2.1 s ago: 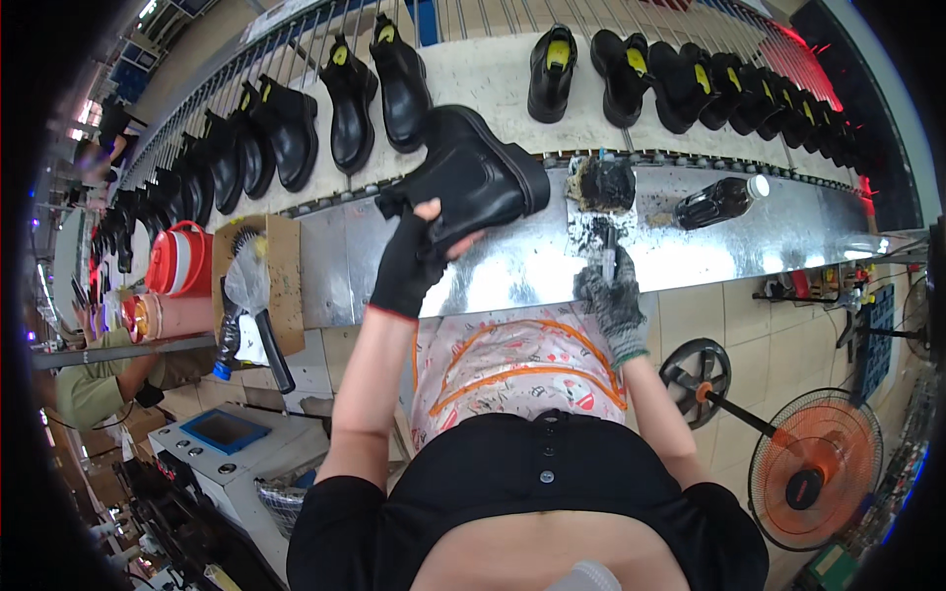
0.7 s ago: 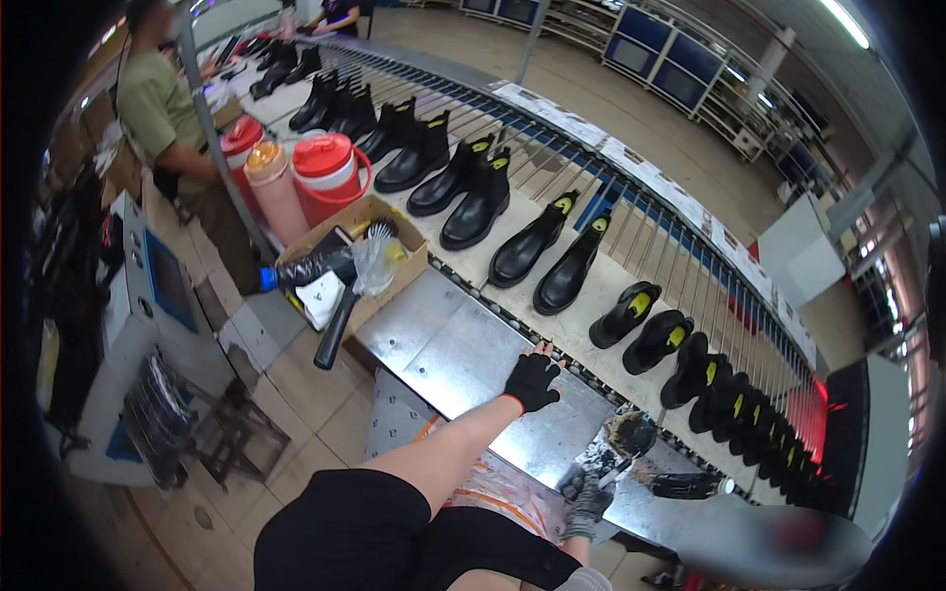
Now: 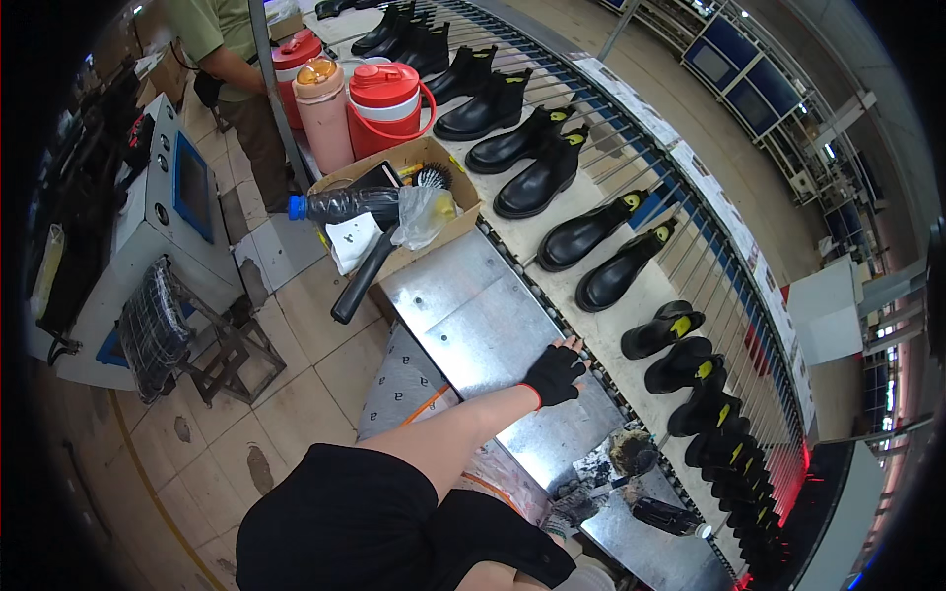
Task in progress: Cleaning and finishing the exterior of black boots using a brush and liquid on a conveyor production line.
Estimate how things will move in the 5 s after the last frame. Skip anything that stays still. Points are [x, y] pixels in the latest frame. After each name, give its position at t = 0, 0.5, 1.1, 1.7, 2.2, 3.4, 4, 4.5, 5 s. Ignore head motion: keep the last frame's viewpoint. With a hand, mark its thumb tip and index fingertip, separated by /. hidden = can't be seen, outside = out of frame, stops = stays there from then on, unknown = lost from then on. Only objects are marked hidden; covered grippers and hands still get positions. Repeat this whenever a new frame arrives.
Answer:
syringe-like applicator with black tip: [603, 489] [611, 491] [606, 491] [598, 486] [599, 485] [600, 483] [589, 468] [590, 475] [590, 481]
left hand: [581, 388]/[588, 361] [582, 391]/[589, 365] [579, 391]/[588, 363] [577, 389]/[587, 361] [576, 387]/[586, 360] [574, 387]/[583, 360] [639, 380]/[641, 364] [719, 518]/[704, 516] [648, 328]/[640, 285]
right hand: [584, 480]/[592, 482] [585, 483]/[596, 486] [587, 482]/[603, 481] [584, 480]/[596, 484] [586, 477]/[600, 481] [587, 475]/[599, 478] [580, 474]/[575, 473] [581, 472]/[578, 475] [577, 478]/[569, 484]

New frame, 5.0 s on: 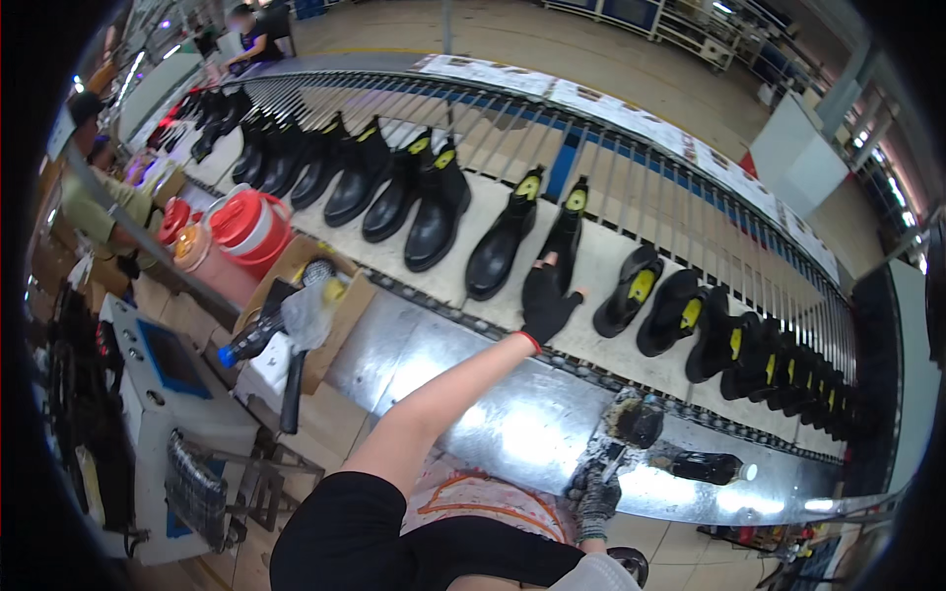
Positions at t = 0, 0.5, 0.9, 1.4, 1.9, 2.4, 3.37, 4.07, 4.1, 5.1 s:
black ankle boot with yellow insole: [562, 241] [553, 247] [519, 303] [489, 378] [487, 375] [479, 383] [494, 416] [477, 383] [475, 379] [458, 352]
syringe-like applicator with black tip: [610, 462] [604, 467] [601, 460] [608, 457] [606, 475] [606, 467] [575, 438] [541, 413] [536, 411] [533, 446]
left hand: [584, 292]/[553, 255] [570, 265]/[543, 244] [537, 318]/[509, 279] [495, 390]/[474, 354] [506, 267]/[527, 319] [414, 305]/[460, 378] [433, 368]/[472, 435] [402, 295]/[448, 372] [400, 289]/[444, 365] [383, 249]/[428, 287]
right hand: [595, 466]/[590, 475] [588, 466]/[584, 474] [586, 461]/[582, 468] [589, 460]/[594, 460] [606, 478]/[620, 464] [606, 473]/[613, 463] [571, 494]/[570, 467] [550, 450]/[533, 442] [546, 447]/[529, 441] [561, 440]/[534, 448]

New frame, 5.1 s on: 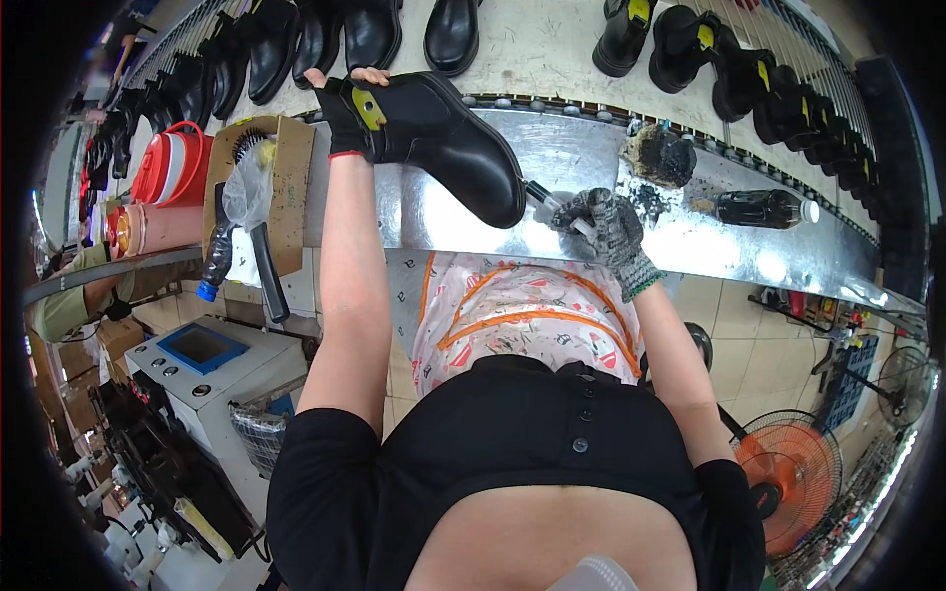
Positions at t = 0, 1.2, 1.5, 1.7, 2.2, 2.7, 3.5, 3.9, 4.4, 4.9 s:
black ankle boot with yellow insole: [440, 145] [488, 170] [504, 189] [511, 192] [521, 197] [505, 206] [523, 202] [529, 185] [547, 121] [576, 16]
syringe-like applicator with black tip: [559, 211] [614, 192] [612, 193] [610, 194] [599, 208] [572, 241] [611, 280] [623, 276] [641, 236] [648, 229]
left hand: [302, 75]/[368, 83] [448, 160]/[383, 146] [477, 210]/[415, 190] [483, 230]/[429, 205] [494, 257]/[449, 226] [467, 276]/[456, 239] [506, 267]/[499, 234] [500, 233]/[510, 213] [516, 151]/[523, 128] [575, 20]/[548, 7]
right hand: [590, 194]/[562, 215] [631, 185]/[609, 190] [629, 183]/[607, 192] [625, 188]/[604, 194] [626, 199]/[593, 211] [607, 228]/[574, 241] [661, 287]/[622, 304] [639, 320]/[627, 317] [634, 245]/[646, 224] [630, 233]/[649, 221]

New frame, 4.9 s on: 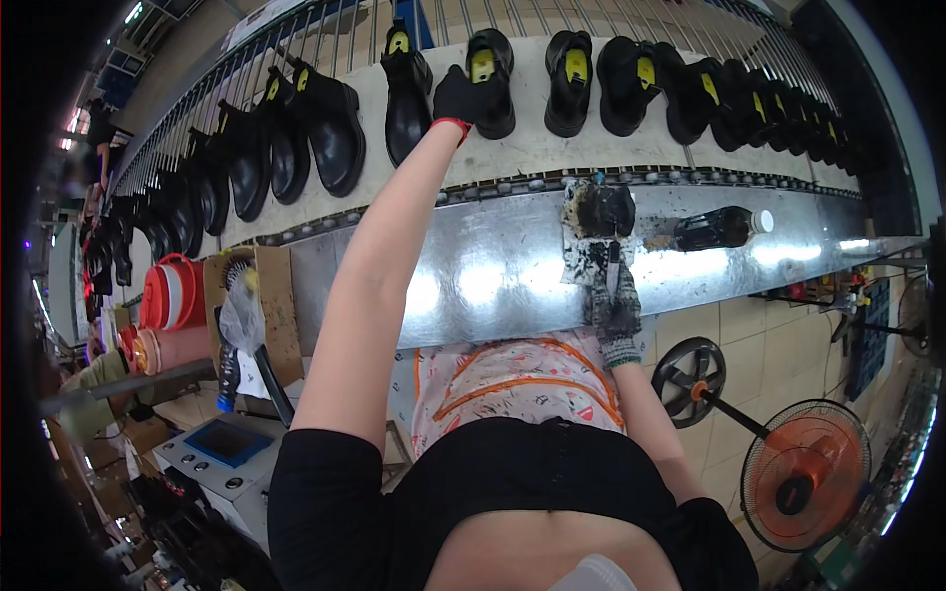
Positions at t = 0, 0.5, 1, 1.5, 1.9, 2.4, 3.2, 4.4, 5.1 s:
black ankle boot with yellow insole: [405, 98] [402, 89] [383, 175] [426, 280] [428, 283] [431, 298] [437, 300] [402, 256] [434, 229]
syringe-like applicator with black tip: [612, 273] [611, 282] [607, 270] [606, 282] [613, 265] [559, 253] [532, 259] [472, 274] [538, 294]
left hand: [489, 88]/[462, 81] [430, 126]/[385, 107] [407, 207]/[401, 189] [403, 291]/[393, 260] [398, 156]/[448, 194] [324, 234]/[401, 293] [334, 235]/[416, 297] [289, 190]/[337, 223] [315, 151]/[371, 161]
right hand: [594, 284]/[613, 264] [594, 286]/[613, 266] [595, 280]/[614, 258] [590, 282]/[607, 260] [610, 278]/[612, 261] [581, 311]/[573, 286] [549, 338]/[540, 297] [502, 287]/[491, 299] [563, 276]/[541, 292]

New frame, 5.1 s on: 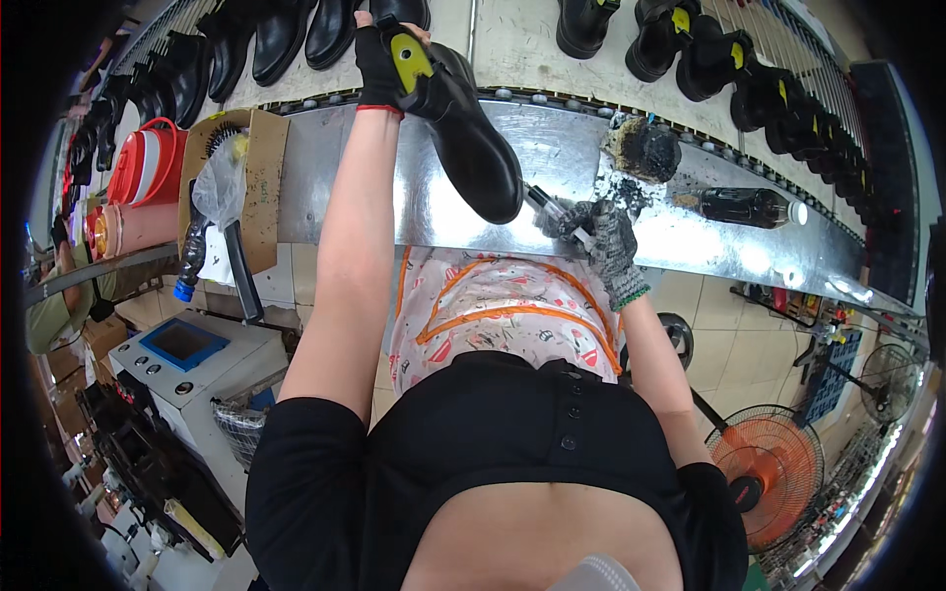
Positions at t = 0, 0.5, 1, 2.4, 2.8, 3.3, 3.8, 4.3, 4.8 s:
black ankle boot with yellow insole: [458, 126] [454, 130] [464, 161] [513, 198] [531, 188] [535, 175] [519, 56] outside outside
syringe-like applicator with black tip: [559, 216] [580, 216] [594, 202] [593, 274] [614, 280] [621, 273] [646, 212] [634, 225] [634, 225]
left hand: [351, 18]/[410, 41] [390, 37]/[380, 41] [400, 115]/[347, 107] [488, 253]/[488, 220] [494, 222]/[509, 206] [482, 199]/[506, 193] [482, 56]/[488, 58] outside [532, 91]/[530, 82]
right hand: [592, 202]/[560, 215] [624, 196]/[589, 208] [608, 198]/[596, 198] [615, 289]/[595, 297] [634, 322]/[615, 320] [647, 319]/[628, 315] [618, 214]/[655, 199] [609, 224]/[638, 207] [610, 226]/[640, 205]

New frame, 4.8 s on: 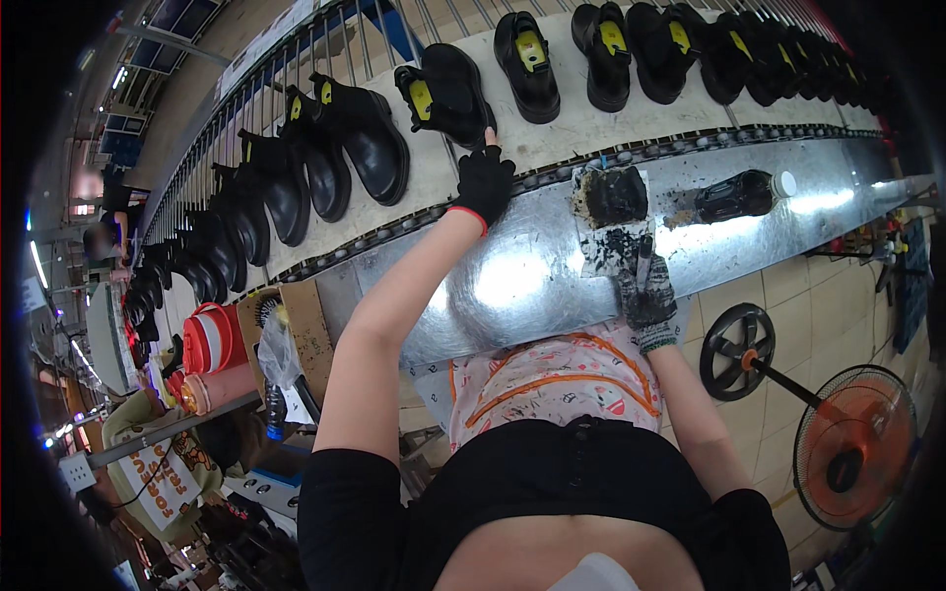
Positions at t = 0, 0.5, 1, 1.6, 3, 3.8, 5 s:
black ankle boot with yellow insole: [365, 139] [365, 139] [365, 139] [365, 139] [370, 117] [396, 236] [327, 436]
left hand: [504, 174]/[501, 164] [499, 163]/[490, 136] [561, 254]/[566, 224] [588, 316]/[599, 279] [392, 123]/[343, 132] [421, 216]/[398, 200] [310, 323]/[408, 292]

